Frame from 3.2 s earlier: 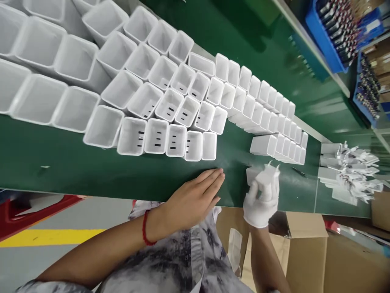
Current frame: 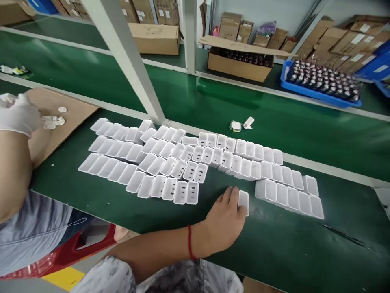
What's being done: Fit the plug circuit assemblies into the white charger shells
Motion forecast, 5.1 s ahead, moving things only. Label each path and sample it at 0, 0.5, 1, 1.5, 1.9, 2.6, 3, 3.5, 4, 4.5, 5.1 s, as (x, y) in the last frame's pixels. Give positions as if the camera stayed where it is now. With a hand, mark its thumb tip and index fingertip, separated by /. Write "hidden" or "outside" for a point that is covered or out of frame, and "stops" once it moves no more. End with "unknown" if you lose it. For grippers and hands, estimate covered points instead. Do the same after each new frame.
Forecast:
white charger shell: (243, 203) (223, 223) (225, 227) (229, 224) (231, 221) (228, 221) stops
plug circuit assembly: (241, 125) (247, 123) (254, 121) (277, 170) (284, 223) (242, 229) (237, 224) (234, 220) (234, 220) (233, 220) (230, 220)
left hand: (238, 218)/(238, 210) (222, 245)/(228, 224) (223, 243)/(225, 222) (221, 235)/(232, 218) (228, 233)/(233, 213) (228, 233)/(231, 209) stops

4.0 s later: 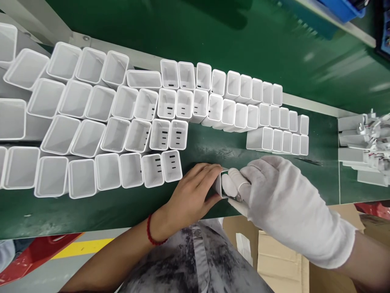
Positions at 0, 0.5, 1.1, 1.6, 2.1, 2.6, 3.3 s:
white charger shell: (222, 184) (222, 184) (221, 184) (225, 186) (228, 187) (241, 186) (251, 186)
plug circuit assembly: (230, 185) (230, 185) (226, 185) (238, 178) (239, 180) (239, 179) (241, 183)
left hand: (220, 191)/(228, 170) (219, 192)/(227, 170) (220, 193)/(226, 170) (227, 194)/(226, 175) (215, 206)/(228, 179) (202, 210)/(211, 188) (197, 202)/(212, 188)
right hand: (237, 183)/(247, 193) (249, 182)/(244, 191) (225, 189)/(235, 180) (224, 202)/(237, 191) (221, 189)/(227, 184) (243, 188)/(247, 183) (268, 188)/(260, 172)

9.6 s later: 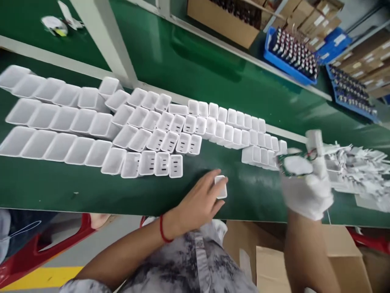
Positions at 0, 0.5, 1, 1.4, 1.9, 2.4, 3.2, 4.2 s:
white charger shell: (221, 187) (226, 188) (225, 188) (225, 189) (229, 191) (227, 185) (255, 191) (261, 191)
plug circuit assembly: (235, 126) (249, 182) (234, 178) (234, 175) (232, 176) (226, 177) (251, 181) (265, 179)
left hand: (220, 198)/(227, 183) (225, 200)/(227, 173) (227, 199)/(230, 175) (225, 198)/(230, 175) (227, 196)/(236, 177) (216, 207)/(225, 182) (213, 203)/(220, 187) (210, 198)/(220, 186)

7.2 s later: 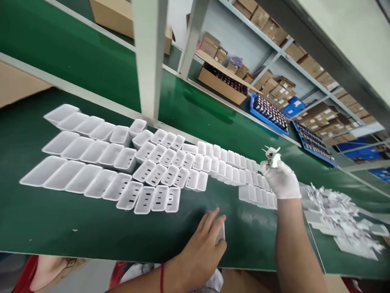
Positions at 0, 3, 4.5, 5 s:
white charger shell: (220, 232) (233, 232) hidden (248, 228)
plug circuit assembly: (272, 159) (241, 233) hidden (250, 220)
left hand: (218, 248)/(219, 249) (232, 246)/(235, 212) (201, 244)/(205, 225) (201, 241)/(206, 224)
right hand: (273, 158)/(267, 158) (240, 248)/(256, 219) unknown

